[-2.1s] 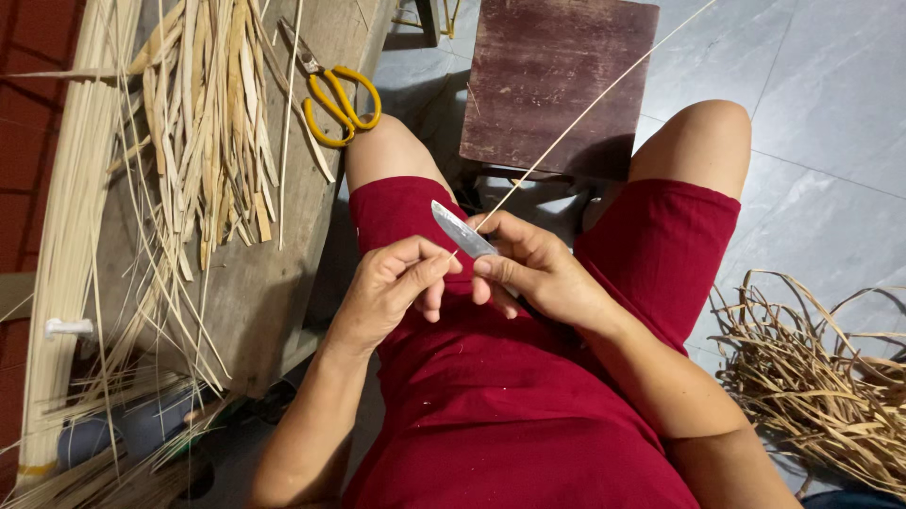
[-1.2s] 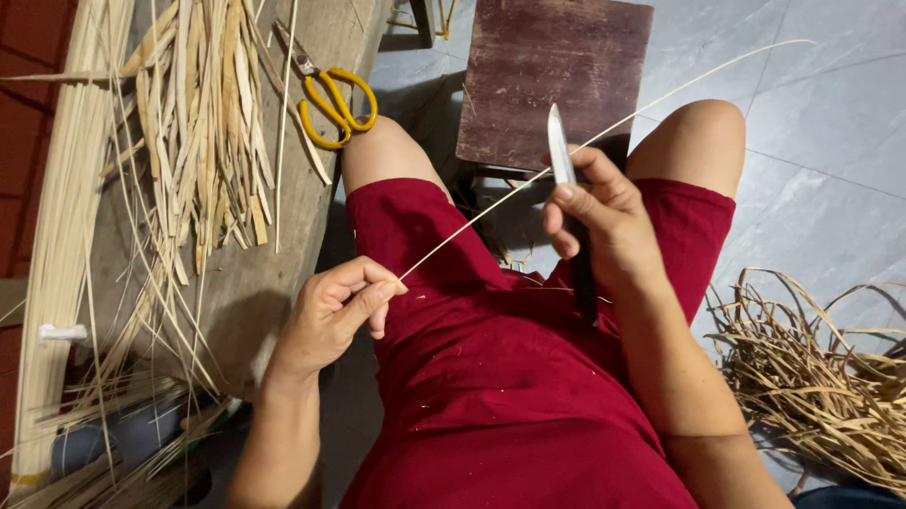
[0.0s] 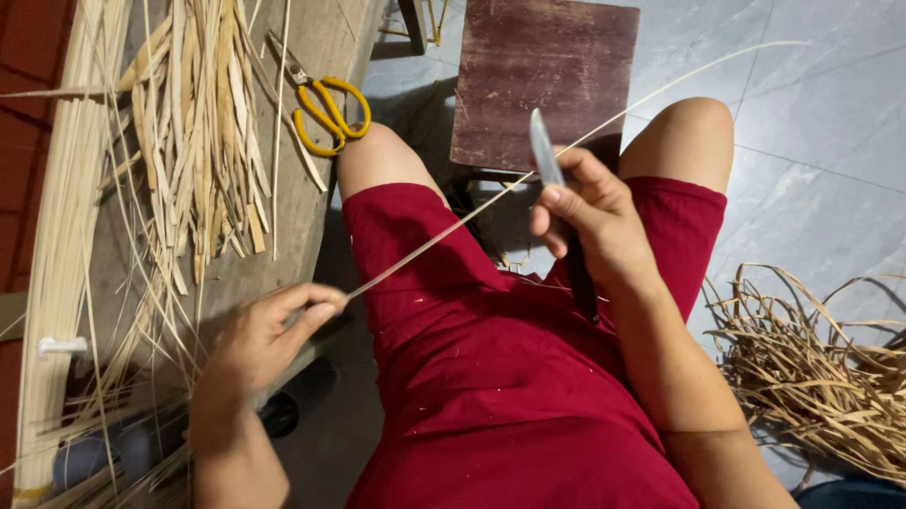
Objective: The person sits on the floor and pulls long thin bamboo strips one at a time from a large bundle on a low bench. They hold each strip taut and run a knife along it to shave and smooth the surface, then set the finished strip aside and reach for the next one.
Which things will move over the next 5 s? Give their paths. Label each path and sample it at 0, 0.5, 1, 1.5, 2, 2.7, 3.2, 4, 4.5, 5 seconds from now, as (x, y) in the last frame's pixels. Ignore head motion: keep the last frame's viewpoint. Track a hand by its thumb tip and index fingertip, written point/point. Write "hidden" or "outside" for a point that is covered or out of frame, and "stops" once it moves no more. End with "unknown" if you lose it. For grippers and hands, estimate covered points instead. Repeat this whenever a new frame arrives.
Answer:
black-handled knife: (563, 212) (524, 235) (493, 266) (494, 270) (504, 266) (576, 215) (565, 204) (591, 197) (525, 224) (558, 209)
long thin bamboo strip: (545, 163) (574, 133) (583, 128) (547, 107) (542, 108) (549, 95) (530, 162) (555, 158) (562, 131) (576, 139)
left hand: (336, 309)/(344, 296) (448, 238)/(463, 238) (438, 247)/(447, 251) (428, 241)/(439, 239) (439, 236)/(451, 230) (425, 235)/(441, 233) (373, 267)/(388, 257) (362, 284)/(379, 276) (425, 252)/(442, 246) (395, 276)/(407, 253)
right hand: (549, 187)/(538, 162) (514, 215)/(500, 190) (478, 255)/(458, 215) (479, 270)/(468, 192) (490, 255)/(480, 189) (568, 188)/(578, 124) (552, 175)/(544, 143) (577, 164)/(573, 135) (514, 202)/(500, 176) (553, 180)/(546, 155)

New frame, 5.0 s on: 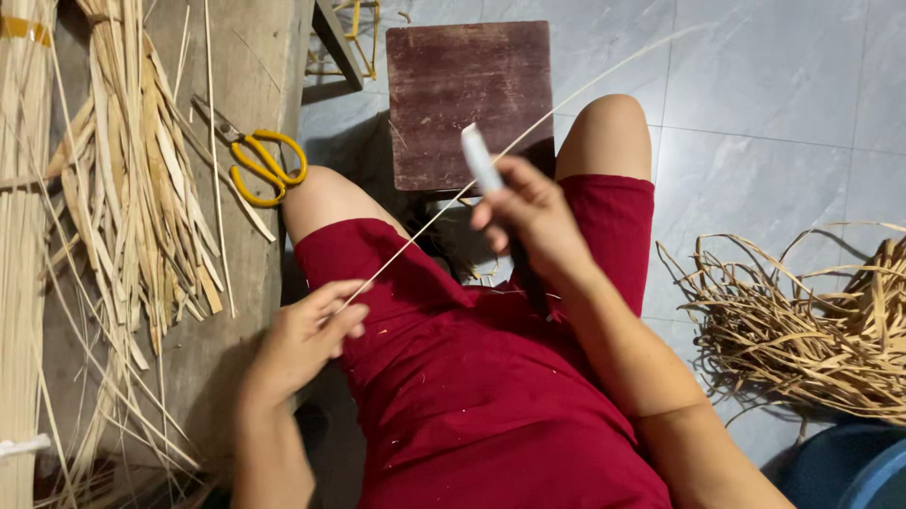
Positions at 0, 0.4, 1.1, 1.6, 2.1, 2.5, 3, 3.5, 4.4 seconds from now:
black-handled knife: (504, 218) (515, 213) (490, 230) (513, 218) (617, 124) (520, 119) (449, 82) (463, 132) (481, 133)
long thin bamboo strip: (507, 150) (498, 164) (484, 166) (444, 219) (329, 169) (370, 158) (399, 240) (383, 287) (244, 291)
left hand: (358, 310)/(368, 286) (359, 284)/(376, 275) (395, 262)/(409, 256) (384, 279)/(399, 262) (312, 246)/(337, 244) (408, 109)/(424, 91) (536, 18)/(536, 4) (574, 71)/(559, 48) (239, 315)/(253, 306)
right hand: (493, 191)/(482, 169) (503, 187)/(491, 164) (475, 211)/(460, 186) (506, 189)/(494, 162) (604, 81)/(606, 60) (477, 74)/(467, 67) (413, 214)/(402, 179) (462, 199)/(442, 185) (599, 55)/(581, 56)

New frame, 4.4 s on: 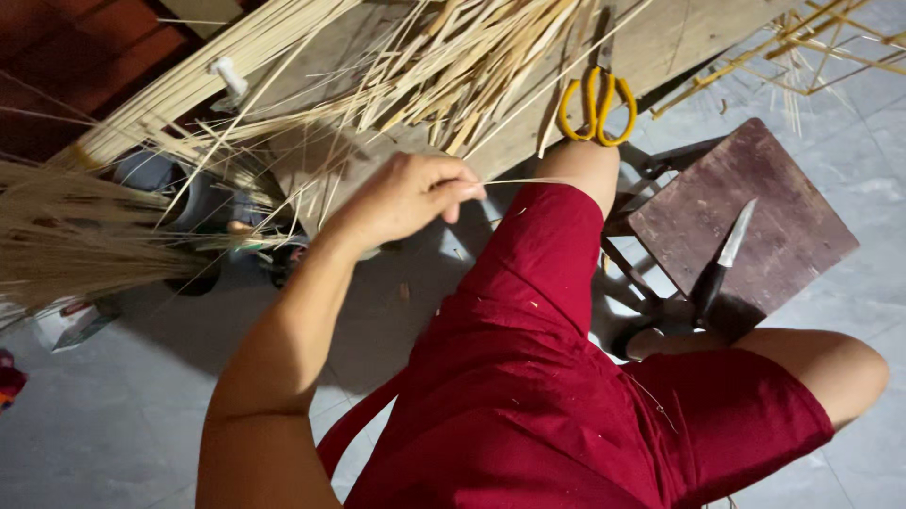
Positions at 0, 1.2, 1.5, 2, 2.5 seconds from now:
long thin bamboo strip: (495, 182) (743, 291) (763, 287) (705, 259) (670, 228)
left hand: (476, 193)/(483, 196) (619, 299)/(617, 303) (497, 177)/(502, 161) (386, 122)/(394, 119) (582, 224)/(589, 219)
right hand: outside/(897, 322) (711, 295)/(690, 291) (737, 296)/(729, 286) (672, 285)/(660, 275) (638, 260)/(627, 233)

